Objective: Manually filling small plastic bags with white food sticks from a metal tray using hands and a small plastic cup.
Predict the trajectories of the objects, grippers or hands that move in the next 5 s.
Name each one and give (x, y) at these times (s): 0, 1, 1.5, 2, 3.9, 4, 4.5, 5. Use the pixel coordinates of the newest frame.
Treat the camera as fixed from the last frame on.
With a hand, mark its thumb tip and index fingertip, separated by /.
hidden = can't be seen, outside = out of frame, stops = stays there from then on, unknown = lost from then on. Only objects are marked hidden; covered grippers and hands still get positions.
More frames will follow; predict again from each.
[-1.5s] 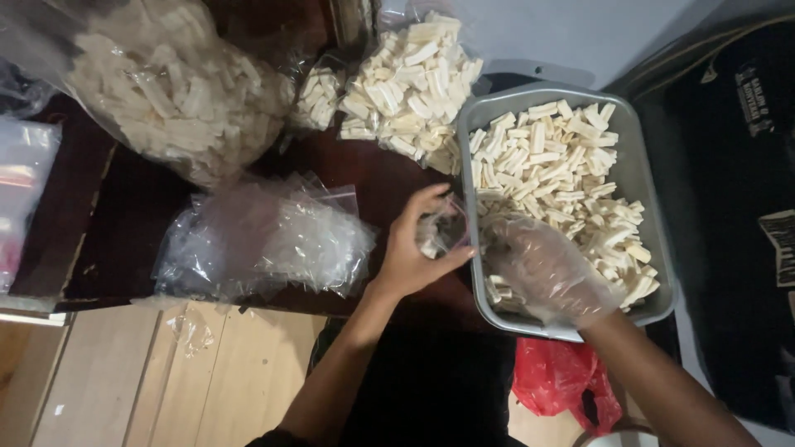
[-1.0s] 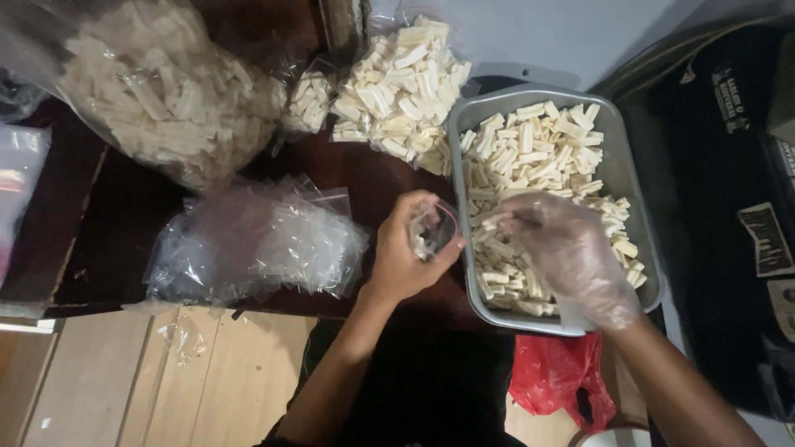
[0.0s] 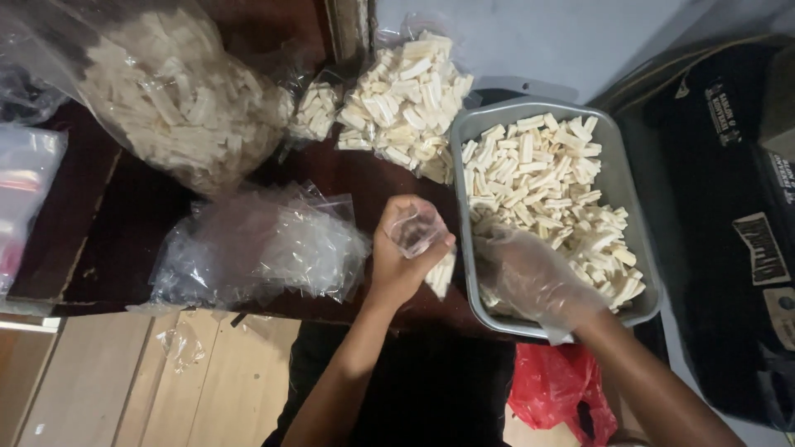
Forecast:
small clear plastic bag: (422, 241) (434, 246) (449, 255) (410, 249) (430, 246) (432, 246) (444, 241) (476, 258)
handful of white food sticks: hidden (484, 224) (456, 254) hidden hidden hidden hidden hidden
handful of white food sticks: hidden hidden hidden hidden hidden hidden (492, 237) (504, 250)
left hand: (454, 237)/(425, 210) (461, 252)/(440, 217) (471, 262)/(456, 227) (442, 251)/(420, 224) (456, 258)/(442, 218) (459, 259)/(445, 220) (464, 253)/(447, 215) (483, 269)/(480, 222)
right hand: (479, 265)/(469, 252) (501, 238)/(483, 217) (493, 253)/(478, 248) (480, 250)/(472, 245) (523, 258)/(490, 255) (488, 266)/(483, 263) (502, 254)/(487, 240) (512, 259)/(488, 240)

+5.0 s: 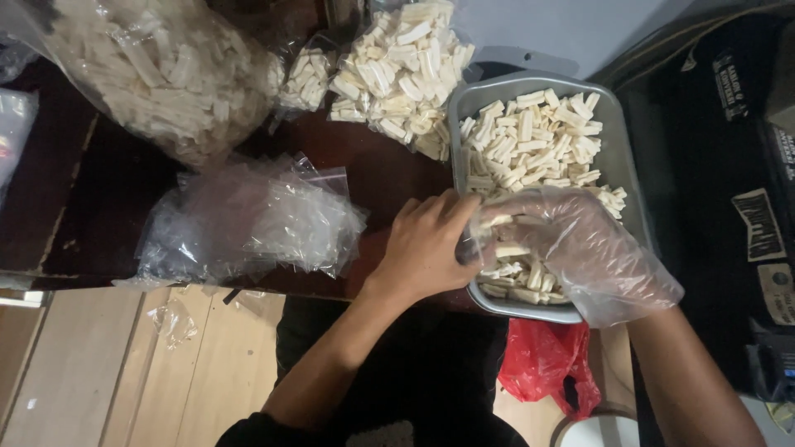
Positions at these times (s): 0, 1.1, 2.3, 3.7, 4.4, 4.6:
small clear plastic bag: (473, 238) (494, 230) (455, 210) (431, 225) (415, 218) (420, 219)
left hand: (480, 250)/(479, 202) (496, 239)/(488, 201) (466, 267)/(443, 201) (460, 253)/(431, 190) (455, 225)/(425, 177) (453, 228)/(430, 191)
right hand: (510, 240)/(487, 221) (510, 229)/(502, 206) (516, 235)/(504, 215) (439, 252)/(441, 243) (488, 235)/(484, 228) (520, 223)/(490, 216)

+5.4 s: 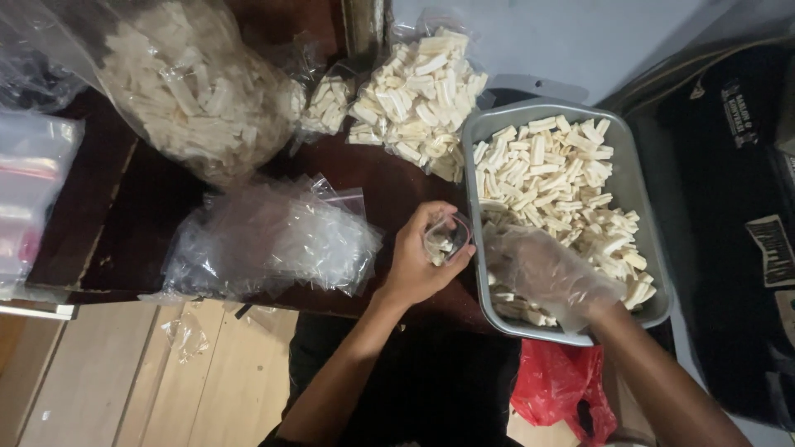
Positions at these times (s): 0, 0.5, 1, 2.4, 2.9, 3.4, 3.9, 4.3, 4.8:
small clear plastic bag: (445, 240) (446, 244) (472, 247) (500, 252) (512, 264) (513, 265) (513, 256) (491, 252) (488, 250)
handful of white food sticks: hidden (500, 235) (518, 228) (517, 246) hidden hidden hidden hidden hidden
left hand: (473, 248)/(455, 211) (477, 252)/(456, 214) (489, 259)/(475, 221) (512, 269)/(498, 222) (538, 276)/(510, 232) (538, 278)/(521, 231) (534, 273)/(517, 226) (510, 265)/(491, 215) (505, 263)/(489, 204)
right hand: (488, 260)/(482, 253) (504, 246)/(496, 228) (521, 238)/(524, 208) (536, 254)/(519, 243) (530, 239)/(523, 230) (579, 203)/(551, 208) (540, 241)/(519, 215) (514, 251)/(504, 239) (510, 266)/(504, 236)

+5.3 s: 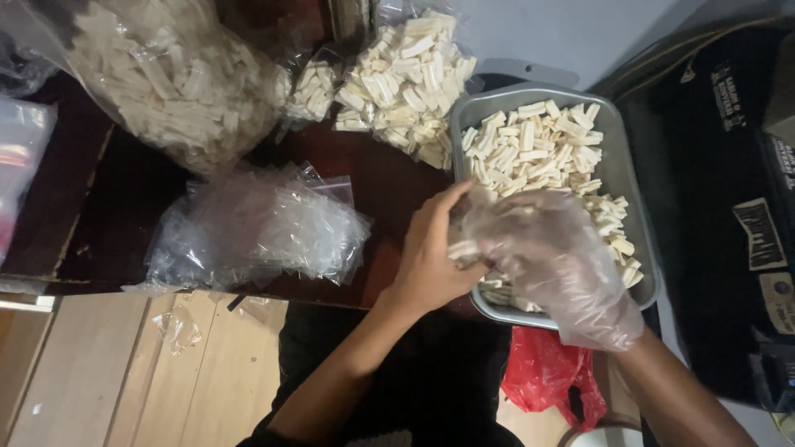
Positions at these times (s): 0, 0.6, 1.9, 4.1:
small clear plastic bag: (470, 236) (467, 231) (421, 215) (430, 224)
left hand: (490, 252)/(470, 185) (476, 284)/(463, 217) (450, 223)/(420, 185) (462, 228)/(419, 193)
right hand: (504, 265)/(491, 236) (521, 240)/(510, 218) (489, 245)/(486, 208) (508, 207)/(491, 192)

